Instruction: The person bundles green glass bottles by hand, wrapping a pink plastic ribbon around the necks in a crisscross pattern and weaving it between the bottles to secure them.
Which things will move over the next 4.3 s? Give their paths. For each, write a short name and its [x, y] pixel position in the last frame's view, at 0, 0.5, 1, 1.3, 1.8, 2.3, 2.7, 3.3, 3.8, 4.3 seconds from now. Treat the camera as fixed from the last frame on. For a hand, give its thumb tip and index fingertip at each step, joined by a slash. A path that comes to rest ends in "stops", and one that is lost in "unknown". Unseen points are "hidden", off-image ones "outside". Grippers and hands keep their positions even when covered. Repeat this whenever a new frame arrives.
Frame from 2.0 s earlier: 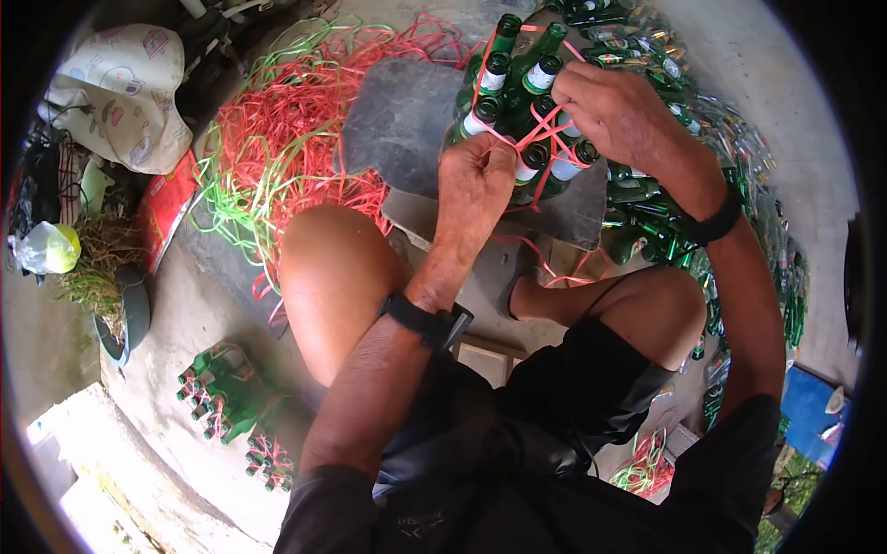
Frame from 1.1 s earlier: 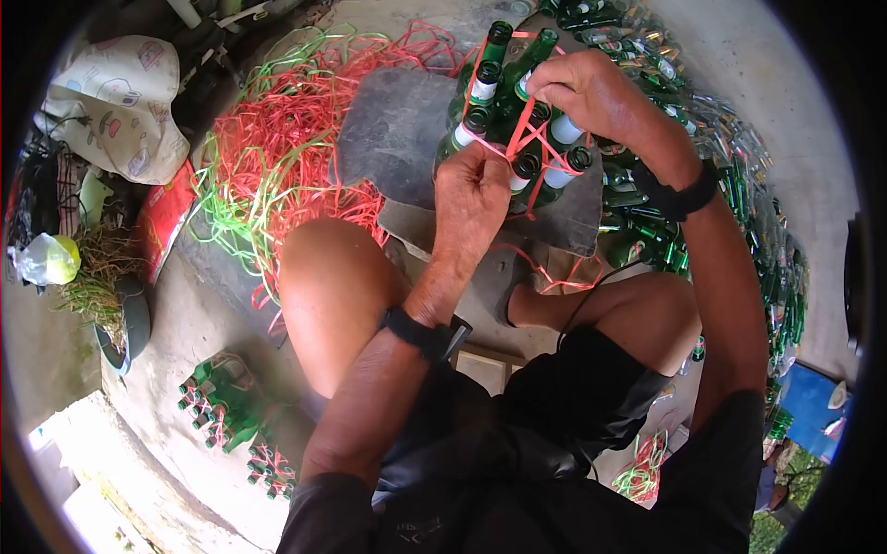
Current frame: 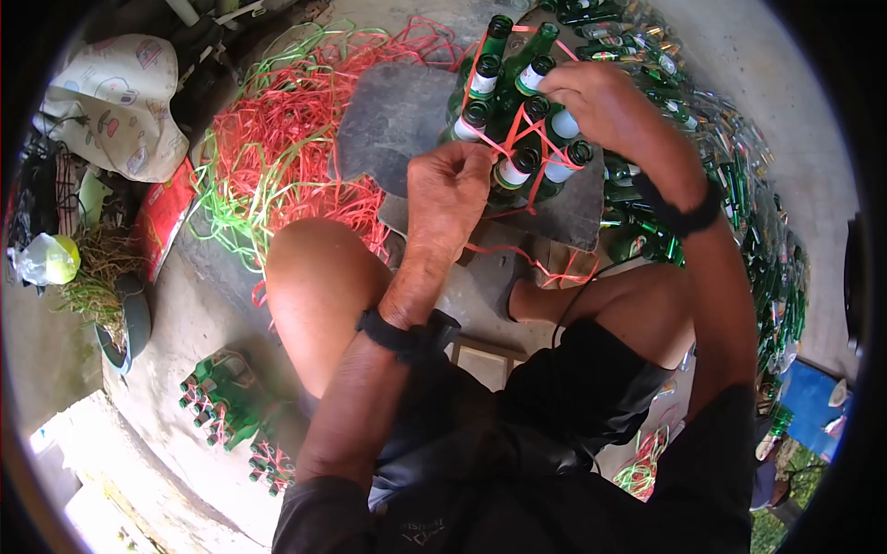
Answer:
bundle of green glass bottles: [520, 118] [528, 116] [534, 117] [534, 116] [533, 121] [553, 116] [550, 112] [549, 107] [544, 105] [535, 105]
left hand: [489, 153]/[496, 160] [485, 149]/[487, 157] [472, 140]/[471, 152] [473, 142]/[468, 143] [475, 138]/[467, 139] [478, 131]/[478, 131] [490, 116]/[489, 114] [488, 98]/[491, 96] [485, 108]/[481, 101] [467, 104]/[466, 99]
right hand: [559, 100]/[539, 98] [523, 173]/[539, 154] [527, 173]/[545, 156] [534, 180]/[552, 158] [569, 171]/[587, 140] [541, 186]/[564, 163] [523, 176]/[540, 156] [523, 181]/[538, 156] [524, 175]/[536, 151] [525, 174]/[539, 156]

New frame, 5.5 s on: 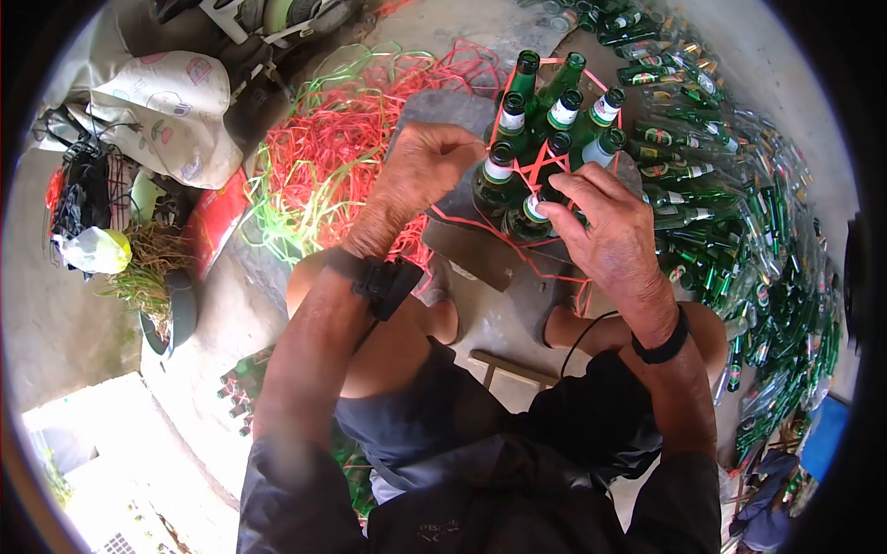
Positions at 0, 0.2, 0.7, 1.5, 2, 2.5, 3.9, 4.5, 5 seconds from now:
left hand: [478, 153]/[481, 152] [475, 153]/[478, 152] [489, 148]/[487, 145] [511, 143]/[507, 145] [516, 145]/[508, 149] [523, 141]/[518, 144] [526, 137]/[524, 136] stops
right hand: [548, 209]/[558, 183] [547, 208]/[557, 183] [548, 154]/[542, 146] [522, 142]/[512, 140] [532, 134]/[528, 139] [535, 134]/[548, 135] [575, 142]/[585, 146] [586, 134]/[585, 132] [583, 128]/[579, 130]

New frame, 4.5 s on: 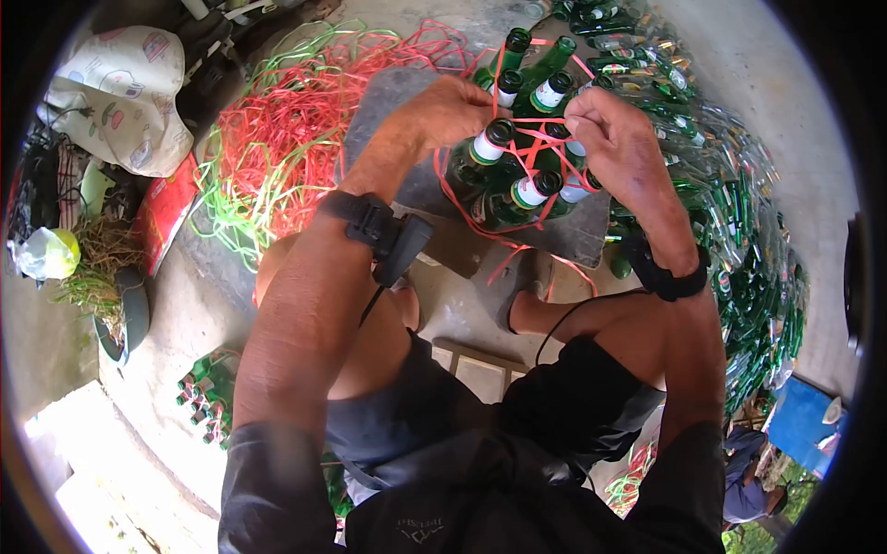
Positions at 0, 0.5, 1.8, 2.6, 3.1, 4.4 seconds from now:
bundle of green glass bottles: [527, 133] [527, 130] [532, 129] [544, 126] stops
pink plastic ribbon: [529, 148] [530, 147] [521, 146] [517, 140] [516, 137] [517, 129]
left hand: [504, 123]/[507, 125] [509, 122]/[509, 123] [482, 119]/[471, 120] [480, 119]/[475, 120] [474, 111]/[473, 113] [481, 99]/[500, 64]
right hand: [574, 120]/[573, 119] [571, 114]/[565, 115] [579, 120]/[565, 111] [524, 196]/[552, 182] [528, 193]/[554, 184] [519, 199]/[552, 185]

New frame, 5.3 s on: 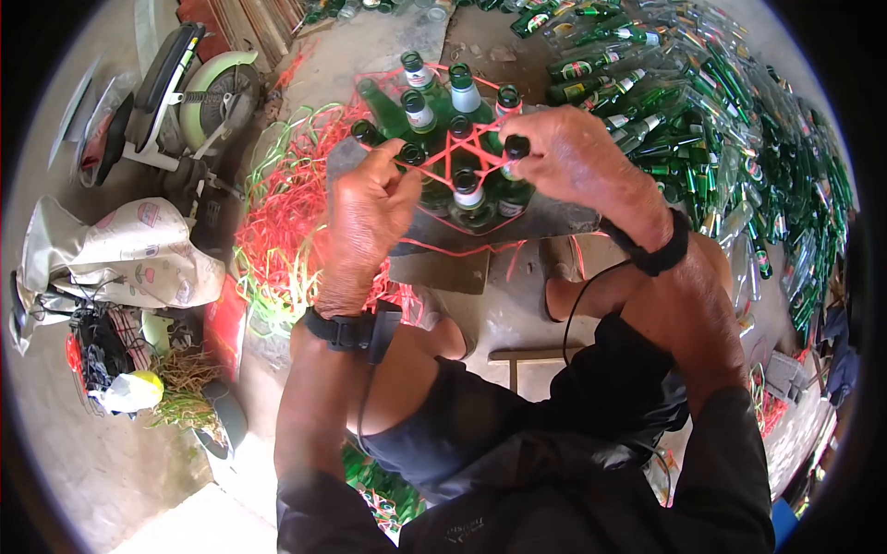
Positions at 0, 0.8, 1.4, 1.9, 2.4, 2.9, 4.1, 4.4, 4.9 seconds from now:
bundle of green glass bottles: [443, 138] [443, 142] [448, 139] [449, 142] [456, 143] [460, 144] [467, 160] [466, 153] [462, 152]
pink plastic ribbon: [448, 155] [472, 152] [479, 151] [479, 153] [480, 159] [479, 170] [476, 162] stops
left hand: [414, 173]/[401, 147] [457, 181]/[441, 163] [469, 182]/[451, 168] [469, 182]/[449, 168] [464, 186]/[452, 172] [468, 195]/[468, 194] [463, 149]/[462, 146] [464, 148]/[460, 145] [450, 150]/[449, 145]
right hand: [521, 160]/[513, 147] [536, 119]/[513, 101] [532, 113]/[505, 95] [537, 160]/[525, 136] [531, 159]/[522, 141] [509, 174]/[496, 165] [510, 175]/[493, 166] [514, 172]/[498, 162] [512, 166]/[499, 160]

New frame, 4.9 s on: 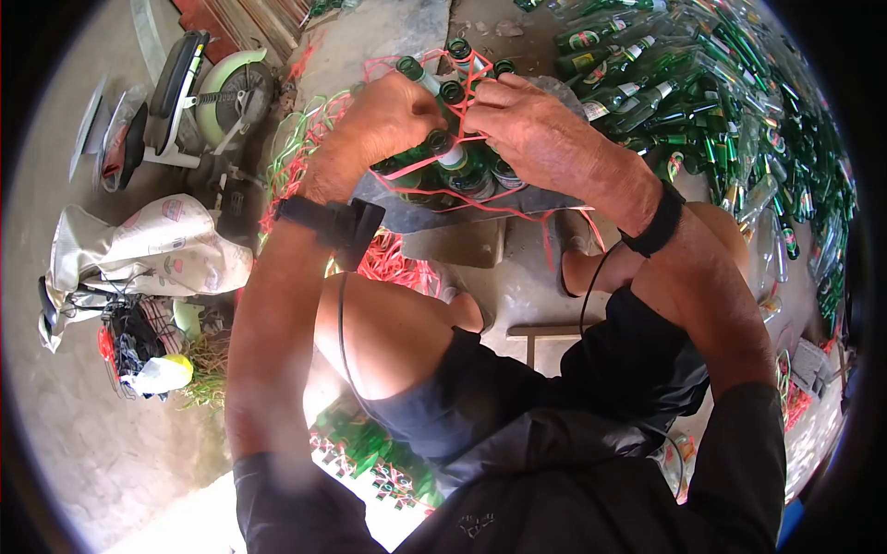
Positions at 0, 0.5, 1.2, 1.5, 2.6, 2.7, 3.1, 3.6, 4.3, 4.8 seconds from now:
bundle of green glass bottles: [446, 127] [444, 125] [438, 128] [435, 129] [426, 137] [426, 137] [425, 140] [417, 141] [413, 144] [406, 154]
pink plastic ribbon: [459, 137] [459, 138] [457, 140] [457, 139] [426, 158] [426, 161] [431, 166] [432, 162] [427, 163] [419, 164]
left hand: [436, 126]/[437, 122] [425, 131]/[422, 127] [419, 154]/[413, 160] [422, 150]/[415, 150] [420, 170]/[420, 166] [420, 173]/[421, 170] [430, 177]/[437, 176] [431, 169]/[439, 171] [428, 167]/[437, 189] [423, 171]/[436, 190]
right hand: [495, 136]/[478, 132] [491, 137]/[477, 133] [490, 137]/[474, 134] [491, 141]/[472, 137] [497, 140]/[466, 142] [499, 139]/[466, 140] [504, 139]/[468, 144] [484, 122]/[453, 125] [424, 153]/[436, 162] [434, 148]/[430, 151]

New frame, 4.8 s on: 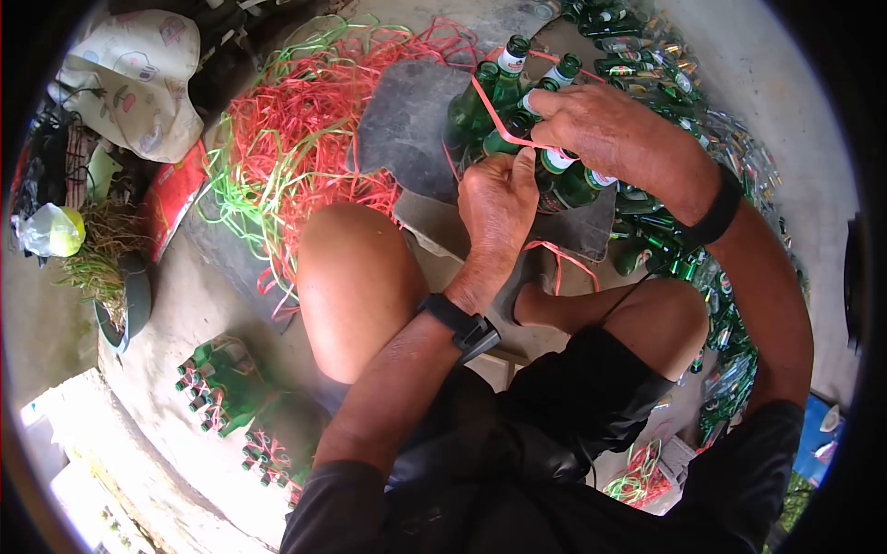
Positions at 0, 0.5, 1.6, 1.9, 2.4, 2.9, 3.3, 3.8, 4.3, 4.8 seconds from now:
bundle of green glass bottles: [527, 127] [529, 126] [544, 121] [543, 118] [542, 118] [543, 123] [543, 122] [544, 124] [552, 122] [559, 125]
pink plastic ribbon: [532, 145] [541, 145] [552, 141] [553, 141] [552, 139] [548, 142] [546, 142] [538, 142] [530, 143] [529, 143]
left hand: [527, 153]/[518, 175] [535, 153]/[529, 179] [544, 151]/[552, 165] [545, 148]/[551, 157] [543, 147]/[551, 156] [547, 149]/[555, 160] [542, 158]/[554, 166] [529, 157]/[541, 173] [519, 158]/[519, 178] [517, 163]/[513, 176]
right hand: [568, 145]/[561, 145] [581, 117]/[574, 111] [555, 72]/[557, 71] [549, 71]/[548, 74] [549, 67]/[543, 74] [544, 74]/[541, 81] [548, 75]/[536, 84] [569, 86]/[572, 83] [562, 153]/[577, 138] [563, 151]/[576, 142]

